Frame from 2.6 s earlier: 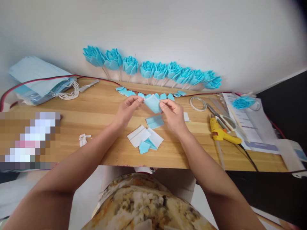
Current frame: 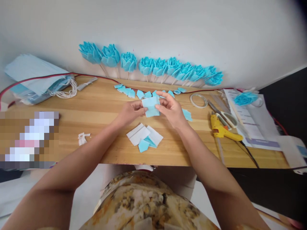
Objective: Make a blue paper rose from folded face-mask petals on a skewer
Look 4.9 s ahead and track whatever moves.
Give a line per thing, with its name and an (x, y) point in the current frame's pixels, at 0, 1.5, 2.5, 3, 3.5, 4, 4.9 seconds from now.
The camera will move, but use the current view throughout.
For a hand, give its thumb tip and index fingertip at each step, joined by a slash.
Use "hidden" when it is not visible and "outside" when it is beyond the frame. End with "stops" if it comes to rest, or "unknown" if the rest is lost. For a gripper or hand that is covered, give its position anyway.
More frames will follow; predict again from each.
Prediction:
blue and white mask piece: (151, 105) (149, 110) stops
blue and white mask piece: (138, 134) (138, 134) (140, 129) (144, 112) (141, 107) (144, 108) (149, 103)
left hand: (151, 110)/(147, 111) (140, 103)/(142, 101) (146, 101)/(149, 104) (147, 112)/(150, 102) (143, 103)/(143, 98) (145, 104)/(144, 98) (140, 105)/(144, 107)
right hand: (154, 106)/(154, 93) (158, 112)/(151, 113) (146, 118)/(146, 120) (153, 107)/(150, 102) (149, 117)/(145, 102) (152, 109)/(153, 110) (160, 104)/(158, 105)

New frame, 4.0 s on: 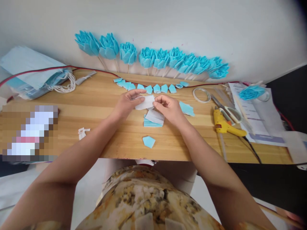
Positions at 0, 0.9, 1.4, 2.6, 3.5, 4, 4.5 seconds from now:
blue and white mask piece: (145, 102) (150, 97) hidden (138, 106) stops
white mask piece: (155, 117) (155, 117) (155, 117) (154, 113) (150, 99) (141, 95) (154, 101)
blue mask piece: (152, 123) (152, 123) (152, 123) (152, 123) (145, 109) (150, 107) (172, 90)
left hand: (146, 98)/(145, 92) (140, 100)/(144, 101) (135, 100)/(138, 100) (140, 97)/(143, 89) (147, 94)/(142, 98) (136, 87)/(135, 92) (149, 106)/(151, 96)
right hand: (153, 103)/(154, 104) (162, 98)/(159, 99) (162, 97)/(157, 94) (158, 109)/(159, 110) (153, 108)/(150, 90) (156, 105)/(154, 88) (176, 86)/(174, 77)

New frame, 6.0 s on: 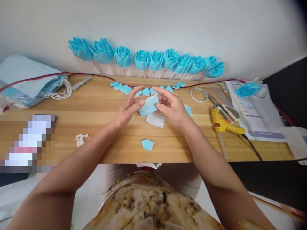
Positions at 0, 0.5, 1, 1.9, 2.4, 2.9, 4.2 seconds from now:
blue mask piece: (149, 105) (150, 111) (154, 107) (155, 113) stops
folded blue petal: (147, 145) (147, 145) (147, 145) (147, 145) (147, 145) (160, 122) (149, 103)
left hand: (147, 103)/(146, 87) (150, 113)/(150, 90) (146, 110)/(147, 91) (145, 111)/(149, 111) (146, 112)/(150, 112) (151, 109)/(152, 115) (151, 107)/(144, 110)
right hand: (154, 105)/(150, 89) (153, 105)/(149, 92) (160, 102)/(153, 92) (164, 95)/(159, 90) (154, 146)/(147, 145) (164, 122)/(162, 122) (153, 104)/(148, 97)

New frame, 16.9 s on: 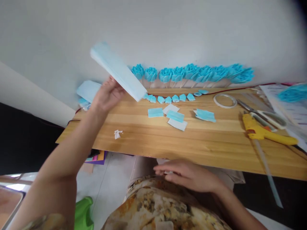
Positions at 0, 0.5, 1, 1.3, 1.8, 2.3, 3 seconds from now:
whole blue face mask: (118, 72) (164, 111) (176, 108) (174, 109) (150, 96) (146, 96) (152, 101)
white-handled scissors: (263, 117) (263, 117) (263, 117) (263, 117) (255, 114) (265, 110) (205, 86)
left hand: (117, 77)/(118, 78) (172, 104)/(174, 107) (163, 94)/(176, 100) (181, 111)/(176, 107) (154, 97)/(151, 97) (151, 97)/(149, 98) (157, 101)/(155, 99)
right hand: (163, 173)/(153, 170) (185, 113)/(175, 110) (186, 109)/(189, 118) (184, 111)/(189, 122) (255, 116)/(261, 114) (265, 115)/(268, 105) (200, 87)/(192, 88)

